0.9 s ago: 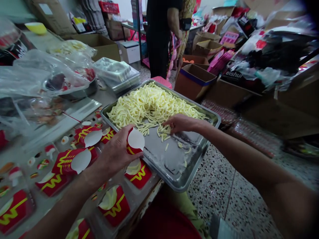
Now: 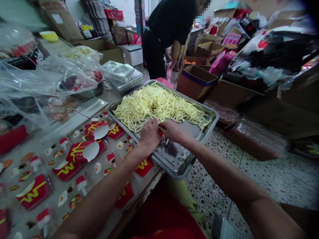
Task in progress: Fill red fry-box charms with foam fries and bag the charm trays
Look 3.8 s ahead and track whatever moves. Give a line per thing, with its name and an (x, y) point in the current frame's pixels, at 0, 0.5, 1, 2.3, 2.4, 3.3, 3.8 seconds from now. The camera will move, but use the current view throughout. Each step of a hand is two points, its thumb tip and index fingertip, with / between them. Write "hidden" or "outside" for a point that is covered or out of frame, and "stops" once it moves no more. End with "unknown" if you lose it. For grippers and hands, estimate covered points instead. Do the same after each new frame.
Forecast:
red fry box with yellow W: (160, 133) (140, 106) (128, 115) (136, 112) (130, 108) (122, 125) (111, 142)
left hand: (160, 134)/(157, 122) (144, 112)/(139, 94) (133, 122)/(126, 103) (139, 117)/(133, 101) (138, 115)/(131, 100) (126, 133)/(120, 113) (117, 147)/(109, 133)
right hand: (160, 129)/(161, 134) (142, 104)/(141, 104) (160, 125)/(150, 122) (137, 110)/(135, 110) (133, 111)/(130, 114) (147, 125)/(147, 124) (111, 142)/(113, 146)

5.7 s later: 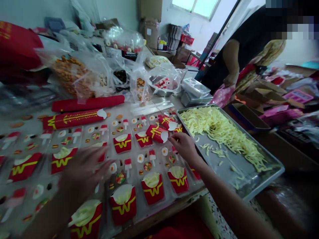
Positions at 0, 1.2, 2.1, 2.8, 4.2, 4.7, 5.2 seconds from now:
red fry box with yellow W: (159, 135) (189, 141) hidden (202, 140) (225, 129) (227, 134) (214, 135)
right hand: (169, 136)/(171, 141) (230, 144)/(223, 138) (227, 144)/(220, 140) (225, 154)/(217, 149) (233, 130)/(230, 129) (235, 134)/(232, 132) (227, 153)/(225, 152)

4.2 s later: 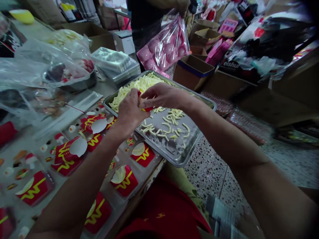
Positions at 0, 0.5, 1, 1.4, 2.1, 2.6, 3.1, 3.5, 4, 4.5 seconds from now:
red fry box with yellow W: (145, 104) (150, 107) (140, 115) (148, 124) (129, 109) (113, 111) (119, 121) (118, 121) (121, 129) (86, 159)
left hand: (147, 112)/(141, 96) (154, 115)/(149, 99) (146, 122)/(139, 102) (150, 132)/(149, 113) (137, 110)/(131, 94) (123, 117)/(110, 98) (127, 129)/(117, 108) (128, 130)/(118, 108) (129, 137)/(121, 118) (98, 159)/(76, 144)
right hand: (144, 103)/(143, 104) (153, 105)/(151, 104) (168, 122)/(168, 121) (165, 125)/(165, 121) (131, 106)/(123, 100) (136, 120)/(144, 114) (141, 119)/(140, 118) (142, 119)/(142, 117) (130, 119)/(129, 116) (86, 155)/(81, 153)

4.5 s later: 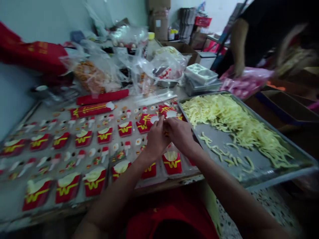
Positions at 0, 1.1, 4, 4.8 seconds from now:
red fry box with yellow W: (165, 129) (23, 196) hidden hidden
red fry box with yellow W: hidden hidden (103, 105) (149, 95)
left hand: (170, 133)/(166, 117) (44, 189)/(9, 183) unknown
right hand: (169, 126)/(165, 123) (85, 142)/(89, 142) (108, 105)/(110, 106) (150, 101)/(149, 102)

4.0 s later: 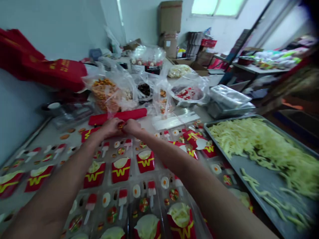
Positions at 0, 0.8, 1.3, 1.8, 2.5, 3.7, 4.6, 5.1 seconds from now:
red fry box with yellow W: (121, 126) (182, 122) (222, 154) (231, 159) (257, 170) (280, 182) (279, 184) (291, 198)
right hand: (127, 127)/(128, 126) (184, 130)/(181, 129) (250, 170)/(242, 165) (263, 185)/(255, 186) (279, 173)/(272, 166) (284, 187)/(273, 184) outside (317, 206)/(307, 203)

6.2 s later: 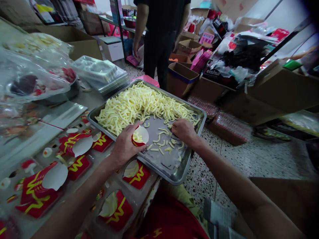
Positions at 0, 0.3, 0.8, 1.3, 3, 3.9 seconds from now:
red fry box with yellow W: (140, 137) (137, 140) (141, 142) outside hidden hidden
left hand: (147, 143)/(144, 123) (144, 146)/(141, 126) (144, 145)/(137, 127) (61, 231)/outside unknown
right hand: (175, 127)/(175, 129) (168, 128)/(167, 127) (144, 131)/(144, 131) outside unknown

